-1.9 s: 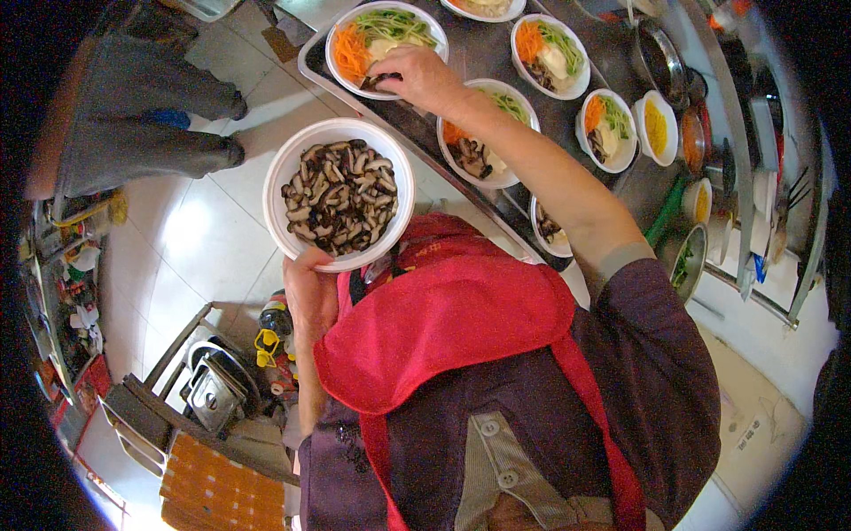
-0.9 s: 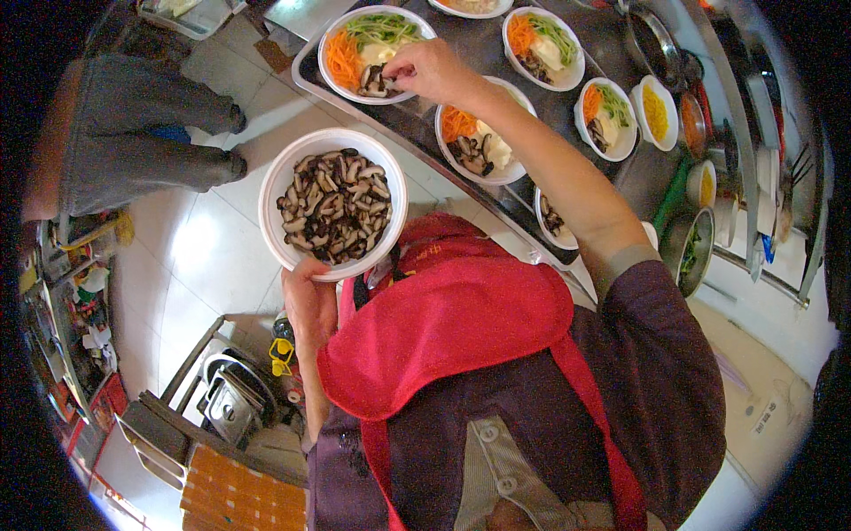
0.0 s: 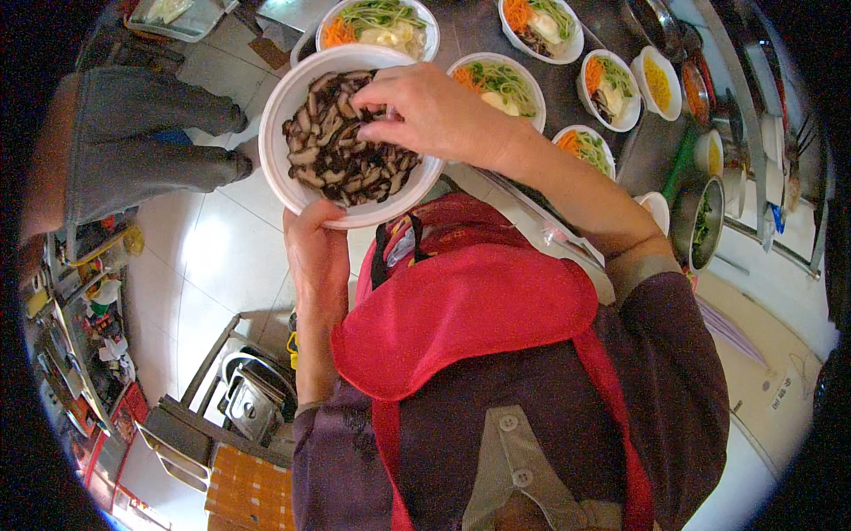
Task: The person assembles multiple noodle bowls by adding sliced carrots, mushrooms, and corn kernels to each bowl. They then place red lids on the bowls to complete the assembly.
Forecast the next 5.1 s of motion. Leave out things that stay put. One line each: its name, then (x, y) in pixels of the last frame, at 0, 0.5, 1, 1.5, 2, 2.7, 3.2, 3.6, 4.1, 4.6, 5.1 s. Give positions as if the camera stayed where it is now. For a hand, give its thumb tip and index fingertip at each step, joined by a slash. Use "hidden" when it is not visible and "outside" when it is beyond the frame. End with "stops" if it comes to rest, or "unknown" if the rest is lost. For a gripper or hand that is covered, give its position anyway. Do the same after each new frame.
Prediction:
white bowl of sliced mushrooms: (352, 135) (397, 108) (391, 102) (353, 126) (345, 119) (380, 82) (378, 89) (363, 100) (366, 98) (384, 69) (395, 78)
pinch of mushroom slices: hidden (406, 114) outside outside stops
left hand: (335, 207)/(320, 165) (372, 172)/(363, 133) (363, 167)/(346, 130) (334, 190)/(317, 158) (329, 183)/(315, 159) (356, 143)/(341, 110) (352, 149)/(333, 116) (341, 159)/(325, 131) (343, 156)/(327, 127) (358, 128)/(341, 95) (364, 133)/(350, 101)
right hand: (367, 134)/(359, 105) (392, 130)/(385, 115) outside outside outside (412, 88)/(414, 72) outside outside outside (430, 57)/(416, 43) (441, 53)/(436, 47)

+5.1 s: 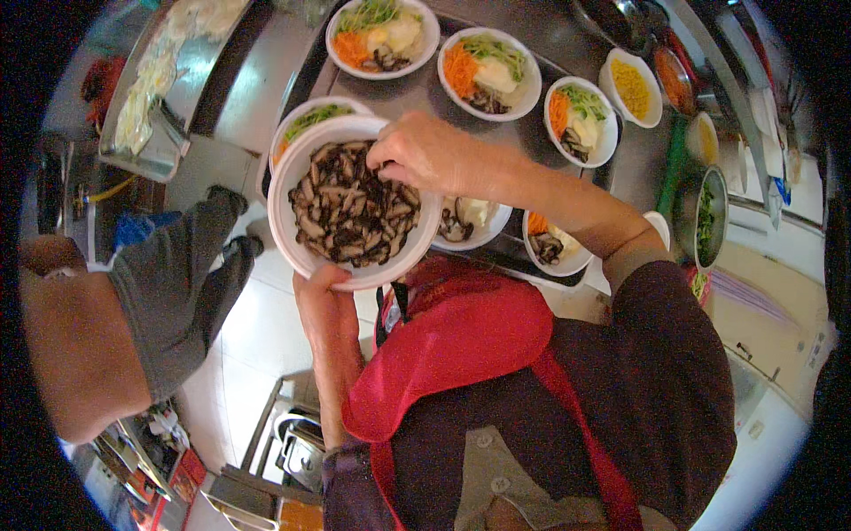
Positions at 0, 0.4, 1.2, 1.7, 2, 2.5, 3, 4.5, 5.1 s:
white bowl of sliced mushrooms: (355, 202) (342, 208) (341, 221) (398, 239) (533, 243) (639, 219) (678, 179) (664, 163) (664, 163)
white bowl of corn kernels: (630, 89) (630, 89) (630, 89) (630, 89) (630, 89) (630, 89) (630, 89) (673, 138) (623, 208)
left hand: (342, 272)/(323, 232) (332, 279)/(311, 239) (330, 293)/(310, 255) (368, 308)/(352, 258) (466, 279)/(461, 236) (610, 229)/(589, 196) (635, 162)/(621, 149) (658, 156)/(650, 142) (598, 230)/(569, 198)
right hand: (388, 172)/(382, 164) (403, 44)/(400, 42) (398, 54)/(388, 54) (544, 114)/(534, 121) (577, 261)/(563, 246) (649, 251)/(640, 243) (677, 205)/(670, 201) (698, 210)/(686, 193) (635, 241)/(627, 222)

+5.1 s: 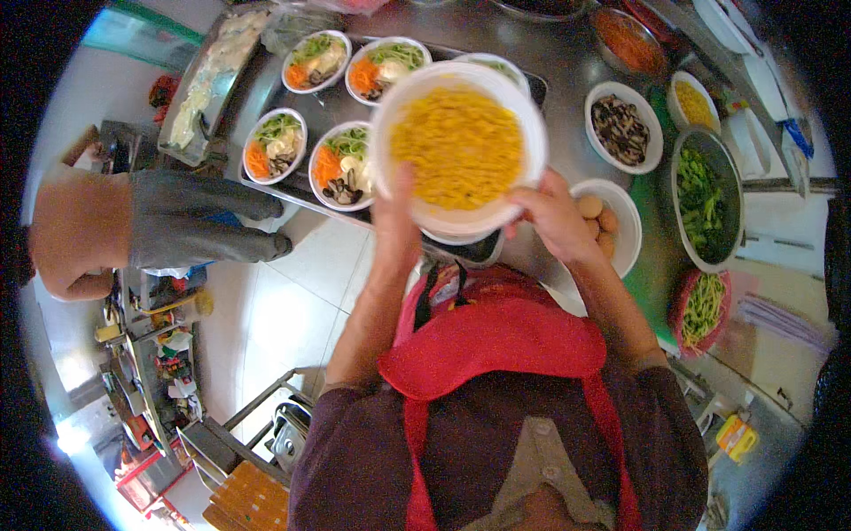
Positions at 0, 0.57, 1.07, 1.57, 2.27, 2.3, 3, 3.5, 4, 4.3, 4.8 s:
white bowl of corn kernels: (457, 147) (399, 208) (377, 209) (333, 209) (282, 240) (280, 245) (277, 243) stops
handful of corn kernels: hidden hidden (380, 205) (334, 206) (283, 131) (284, 133) (292, 147) stops
left hand: (409, 169)/(407, 152) (337, 217)/(359, 203) (323, 217)/(353, 207) (290, 219)/(318, 208) (252, 264)/(271, 254) (251, 267)/(270, 257) unknown
right hand: (512, 194)/(504, 175) (359, 218)/(353, 189) (361, 219)/(367, 202) (312, 174)/(312, 203) (268, 116)/(277, 127) (269, 118)/(279, 130) (273, 119)/(287, 134) (275, 103)/(287, 119) (273, 113)/(285, 128) (270, 114)/(283, 128) (243, 106)/(258, 122)

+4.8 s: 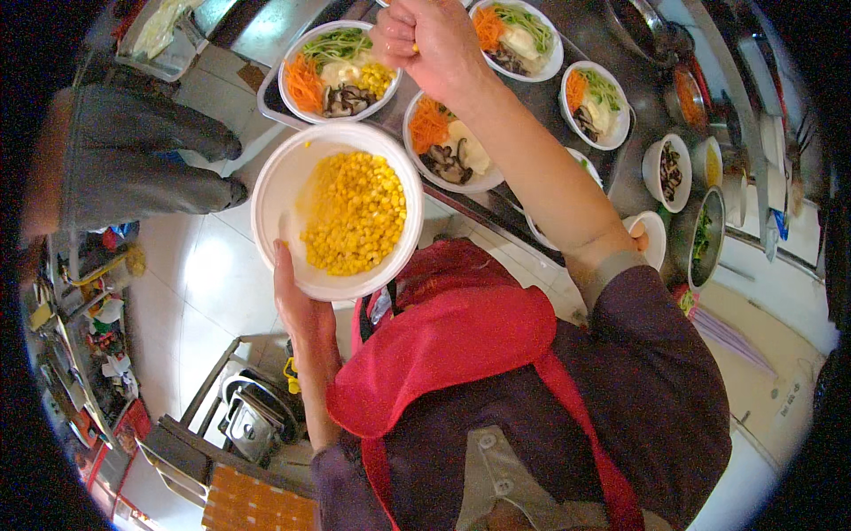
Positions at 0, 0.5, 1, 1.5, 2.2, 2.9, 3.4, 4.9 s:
white bowl of corn kernels: (338, 211) (444, 197) (483, 212) (455, 248) (389, 258) (390, 256) (399, 250) (560, 247)
handful of corn kernels: hidden hidden (506, 230) (482, 283) (484, 165) (482, 163) (494, 160) (494, 160)
left hand: (279, 243)/(294, 223) (370, 219)/(387, 196) (430, 234)/(425, 211) (407, 276)/(414, 253) (351, 305)/(351, 277) (351, 300)/(354, 273) (357, 291)/(361, 261) (526, 257)/(513, 231)
right hand: outside/(406, 29) (421, 247)/(423, 220) (473, 186)/(464, 220) (429, 248)/(457, 270) (462, 132)/(460, 153) (467, 117)/(464, 132) (508, 92)/(500, 109) (536, 234)/(534, 251)

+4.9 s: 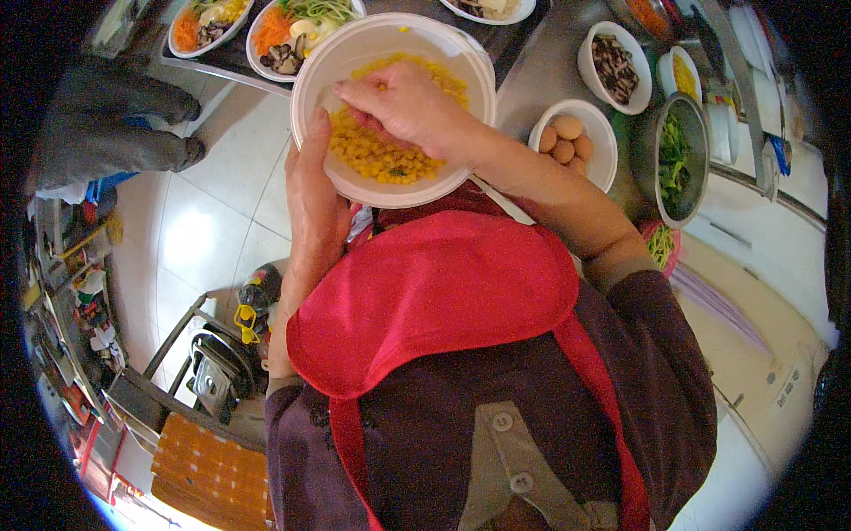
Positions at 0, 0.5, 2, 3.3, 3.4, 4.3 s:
white bowl of corn kernels: (394, 112) (282, 130) (284, 145) (427, 83) stops
handful of corn kernels: (383, 113) (481, 37) (446, 116) stops
handful of corn kernels: hidden hidden hidden (460, 76) (471, 67) (470, 56)
left hand: (318, 115)/(334, 102) (232, 174)/(247, 150) (236, 186)/(247, 166) (355, 84)/(367, 77) (358, 81)/(369, 73) (370, 74)/(374, 72)
right hand: (337, 91)/(357, 119) (466, 7)/(469, 34) (446, 64)/(436, 73) (426, 47)/(408, 67) (440, 32)/(415, 53) (428, 27)/(434, 57)

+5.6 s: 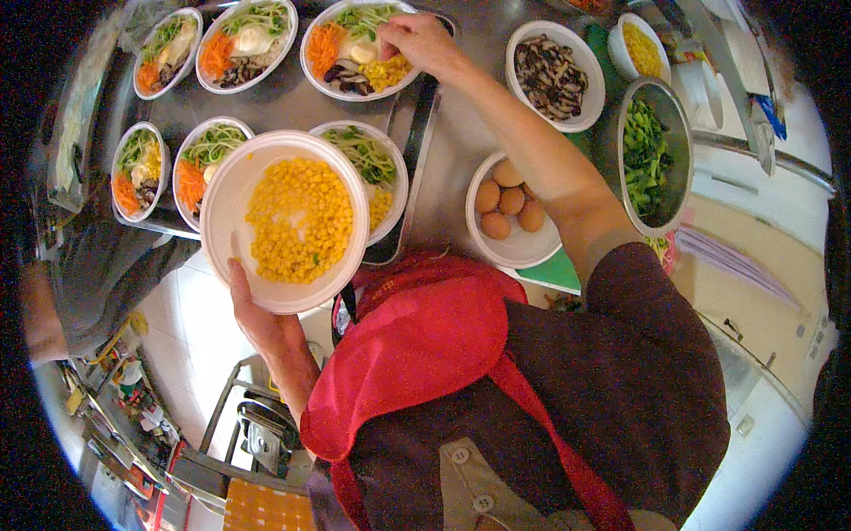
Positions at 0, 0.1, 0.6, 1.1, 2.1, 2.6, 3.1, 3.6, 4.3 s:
white bowl of corn kernels: (285, 222) (284, 221) (281, 220) (281, 206) (283, 225) (265, 218) (223, 245) (200, 244) (203, 243)
handful of corn kernels: hidden hidden hidden hidden (279, 249) (247, 245) (251, 37) (260, 56) (273, 58)
right hand: (383, 29)/(387, 49) (391, 19)/(387, 39) (372, 46)/(377, 63) (307, 202)/(308, 183) (240, 226)/(244, 256) (211, 237)/(243, 253) (241, 15)/(248, 36) (240, 36)/(248, 52) outside/(264, 22)

